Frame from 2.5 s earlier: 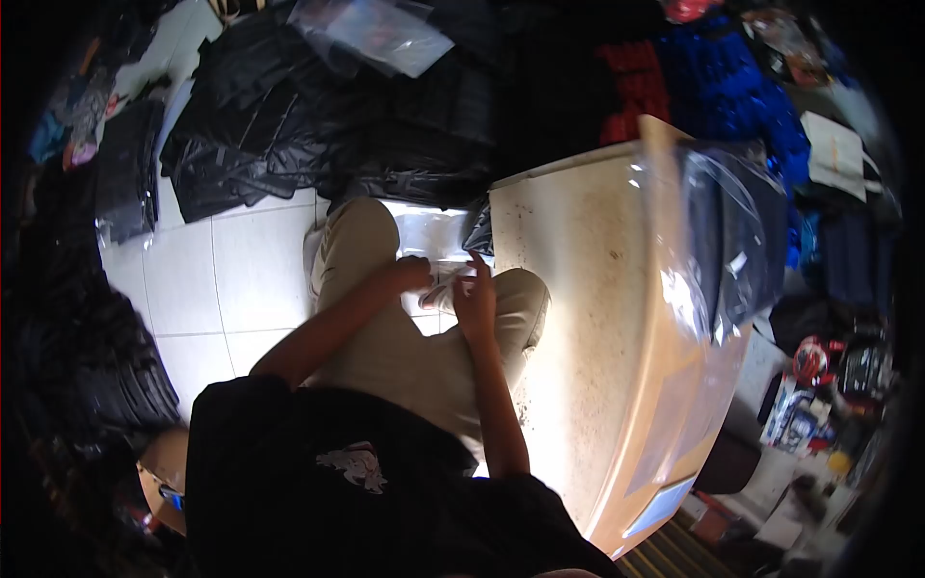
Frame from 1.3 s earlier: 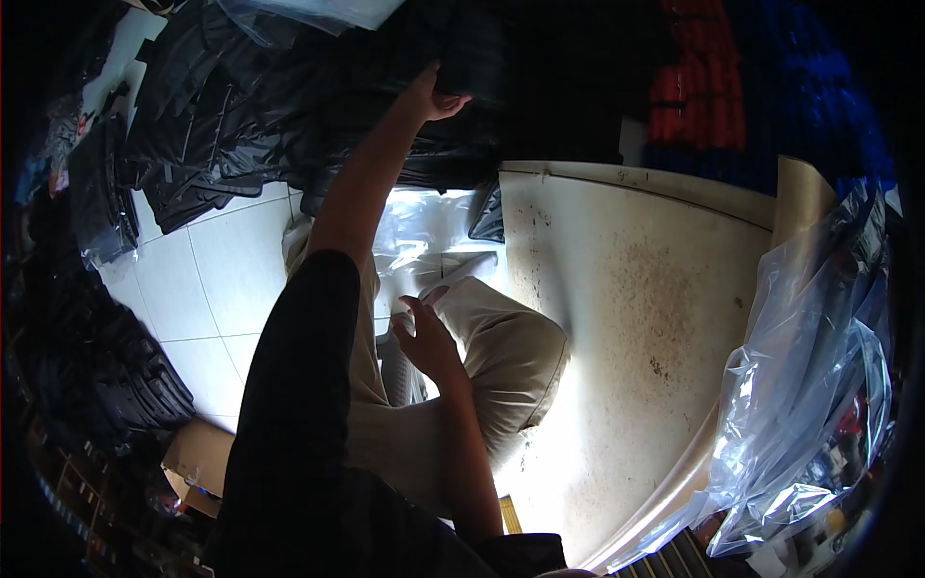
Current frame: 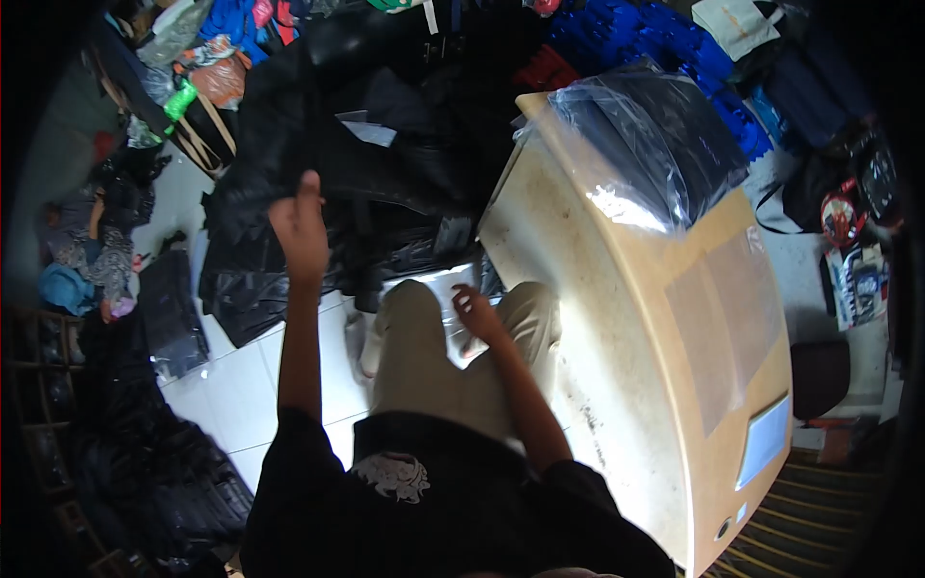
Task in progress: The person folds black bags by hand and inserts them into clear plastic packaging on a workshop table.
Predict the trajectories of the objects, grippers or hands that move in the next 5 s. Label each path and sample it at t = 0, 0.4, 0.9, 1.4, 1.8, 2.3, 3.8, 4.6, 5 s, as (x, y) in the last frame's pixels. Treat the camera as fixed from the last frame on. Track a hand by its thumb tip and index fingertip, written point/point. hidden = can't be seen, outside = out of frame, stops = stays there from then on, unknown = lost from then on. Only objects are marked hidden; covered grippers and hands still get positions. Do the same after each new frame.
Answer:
black fabric bag with purple logo: (325, 152) (254, 92) (657, 98) (721, 415) (687, 397) (710, 421) (755, 473) (772, 354) (759, 348)
right hand: (455, 302)/(455, 289) (513, 310)/(554, 203) (727, 533)/(766, 481) (799, 382)/(792, 378) (752, 368)/(750, 365) (767, 429)/(776, 428) (683, 480)/(706, 476) (765, 381)/(758, 376) (757, 373)/(762, 388)

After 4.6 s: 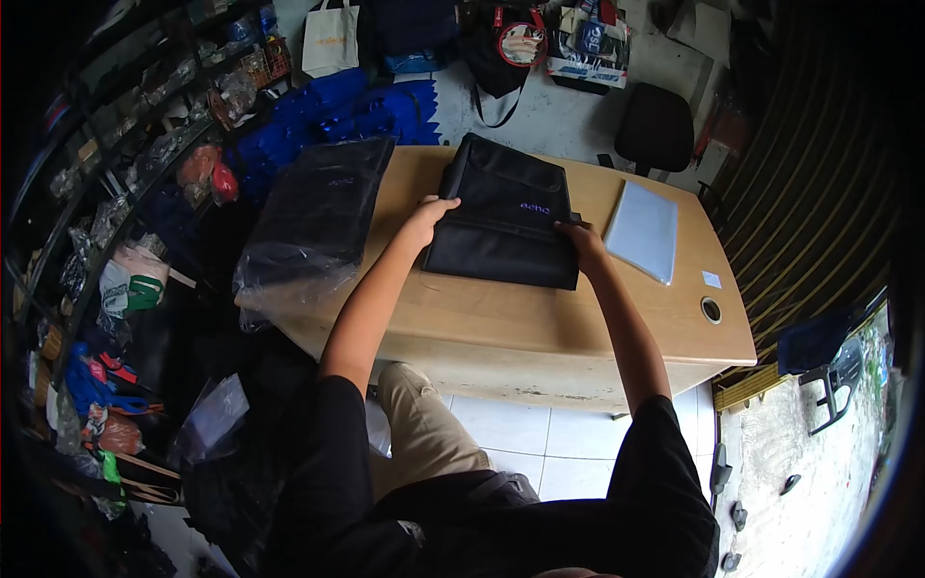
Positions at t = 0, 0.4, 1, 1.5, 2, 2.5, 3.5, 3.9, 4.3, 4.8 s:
black fabric bag with purple logo: (502, 214) (502, 221) (515, 187) (403, 345) (422, 403) (386, 403) (359, 375) (368, 376) stops
left hand: (461, 200)/(462, 204) (459, 211)/(437, 207) (456, 210)/(448, 185) (290, 389)/(267, 326) (334, 440)/(317, 386) (328, 409)/(313, 371) (402, 428)/(371, 415) (382, 443)/(351, 434) (365, 419)/(339, 413) (394, 451)/(371, 428)
right hand: (556, 219)/(554, 222) (551, 221)/(577, 218) (576, 224)/(574, 211) (491, 389)/(496, 371) (557, 431)/(554, 367) (450, 403)/(466, 361) (357, 442)/(386, 351) (392, 450)/(419, 333) (392, 416)/(397, 390) (368, 447)/(391, 398)

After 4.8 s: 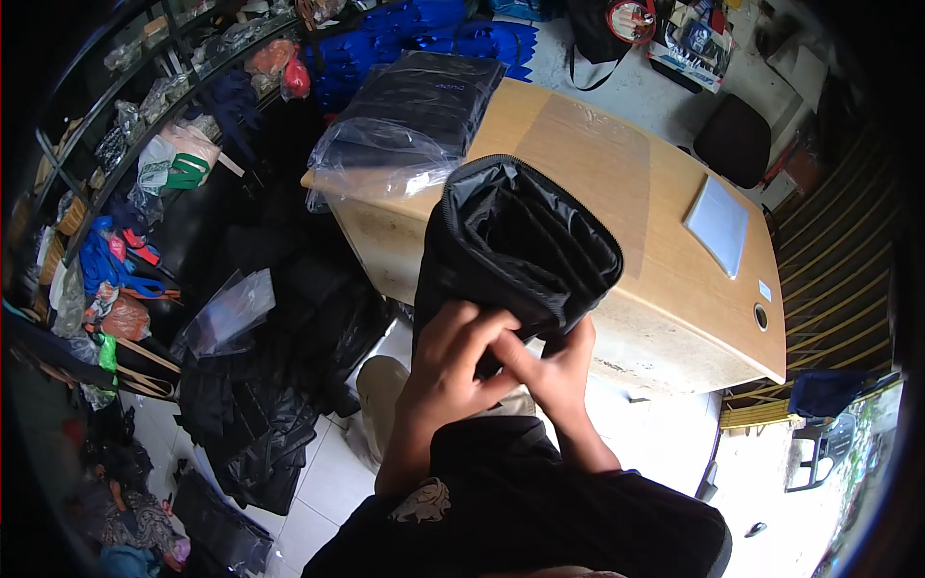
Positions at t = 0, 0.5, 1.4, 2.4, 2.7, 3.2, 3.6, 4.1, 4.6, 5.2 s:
black fabric bag with purple logo: (509, 260) (408, 515) (555, 225) (724, 351) (709, 347) (690, 341) (688, 346) (696, 351) (558, 391) (586, 294)
left hand: (509, 351)/(507, 312) (383, 365)/(425, 349) (560, 351)/(531, 278) (614, 200)/(623, 193) (597, 218)/(603, 211) (599, 218)/(591, 217) (598, 230)/(593, 227) (599, 251)/(589, 241) (601, 245)/(592, 241) (589, 245)/(577, 251)
right hand: (486, 339)/(525, 287) (444, 514)/(396, 501) (578, 396)/(620, 309) (703, 387)/(739, 365) (688, 385)/(718, 362) (667, 401)/(693, 362) (667, 404)/(691, 364) (674, 406)/(701, 369) (637, 418)/(626, 386) (625, 301)/(596, 275)

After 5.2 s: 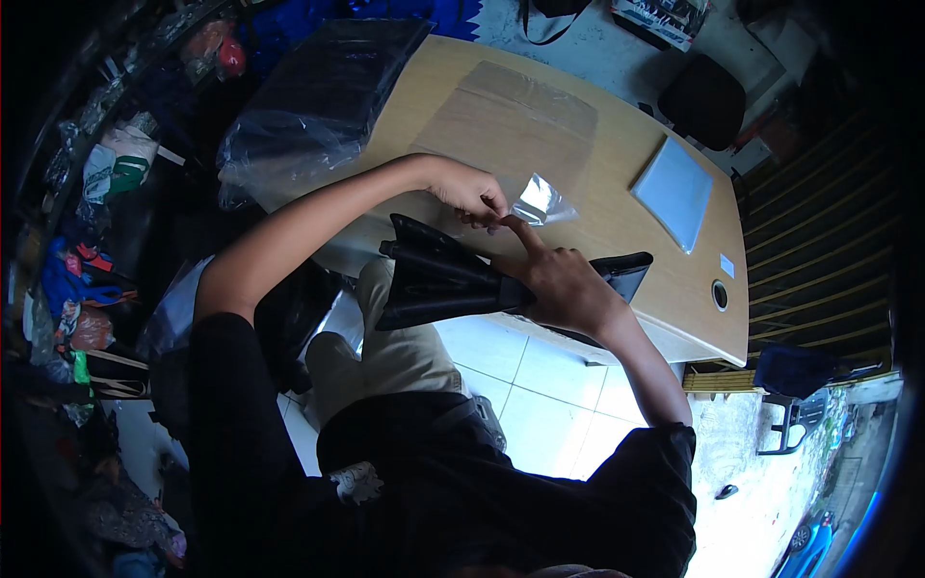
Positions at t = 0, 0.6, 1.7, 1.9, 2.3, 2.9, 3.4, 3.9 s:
black fabric bag with purple logo: (491, 285) (493, 284) (490, 327) (510, 314) (520, 307) (497, 187) (502, 143) (510, 151)
clear plastic sleeve: (509, 142) (526, 150) (483, 141) (479, 135) (471, 146) (458, 146) (502, 145) (525, 156)
left hand: (500, 226)/(488, 233) (512, 128)/(507, 118) (433, 162)/(410, 168) (435, 156)/(403, 167) (474, 198)/(449, 191) (549, 279)/(536, 268) (555, 321)/(540, 317) (467, 219)/(445, 182)
right hand: (539, 292)/(503, 264) (522, 296)/(494, 267) (527, 380)/(515, 304) (528, 322)/(536, 286) (530, 284)/(524, 266) (498, 192)/(517, 149) (488, 93)/(519, 85) (508, 175)/(505, 140)

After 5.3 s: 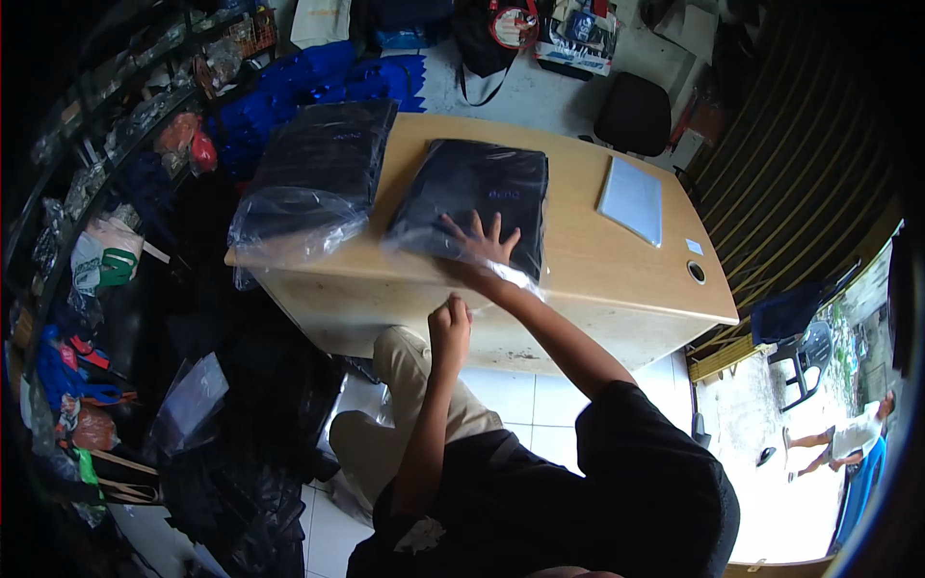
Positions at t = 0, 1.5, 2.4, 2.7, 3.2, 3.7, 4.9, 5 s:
black fabric bag with purple logo: (474, 205) (411, 133) (265, 277) (242, 308) (227, 288) (211, 459) (200, 424) (163, 337)
clear plastic sleeve: (470, 214) (399, 161) (229, 275) (225, 298) (217, 290) (212, 459) (216, 440) (175, 361)
left hand: (456, 294)/(467, 323) (350, 150)/(324, 148) (283, 185)/(260, 183) (274, 191)/(269, 197) (182, 223)/(181, 235) (227, 432)/(221, 429) (382, 556)/(370, 540) (350, 522)/(341, 508)
right hand: (449, 249)/(451, 207) (521, 149)/(521, 132) (433, 172)/(431, 162) (434, 168)/(431, 159) (435, 161)/(426, 158) (279, 375)/(297, 415) (177, 393)/(161, 360) (158, 236)/(157, 205)

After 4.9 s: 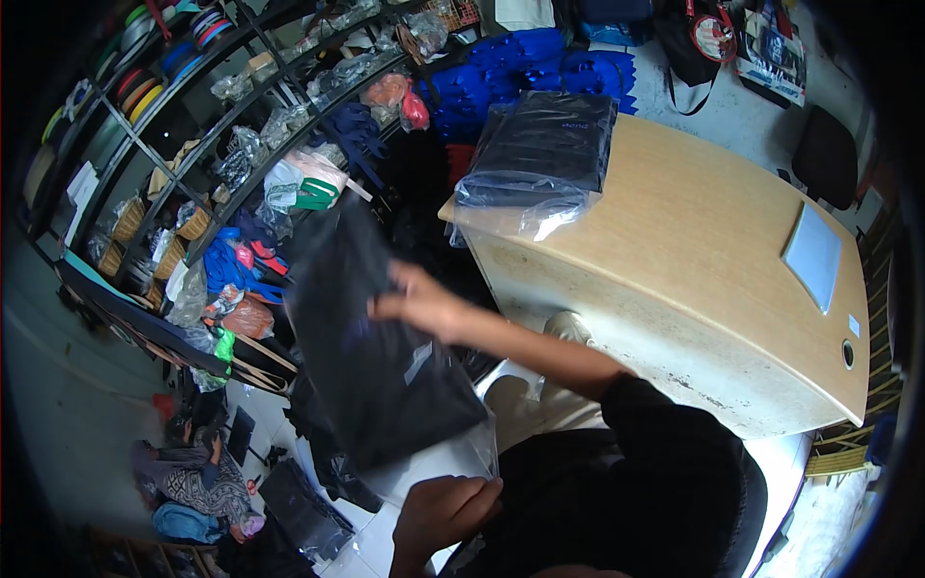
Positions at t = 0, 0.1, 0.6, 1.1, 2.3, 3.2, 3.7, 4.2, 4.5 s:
black fabric bag with purple logo: (379, 344) (372, 265) (538, 150) (538, 146) (526, 147) (524, 148) (522, 158) stops
clear plastic sleeve: (387, 361) (376, 287) (531, 162) (532, 154) (521, 156) (517, 159) (516, 175) stops
left hand: (496, 498)/(498, 480) (494, 458)/(497, 443) (552, 240)/(554, 233) (590, 174)/(563, 133) (565, 162)/(556, 149) (594, 197)/(575, 172) (508, 390)/(504, 382) (482, 333)/(480, 337) (456, 338)/(453, 341)
right hand: (379, 314)/(370, 284) (404, 188)/(401, 161) (588, 129)/(603, 134) (586, 117)/(592, 122) (597, 138)/(590, 145) (609, 156)/(607, 150) (619, 162)/(617, 155) (627, 179)/(623, 163) (630, 182)/(628, 163)

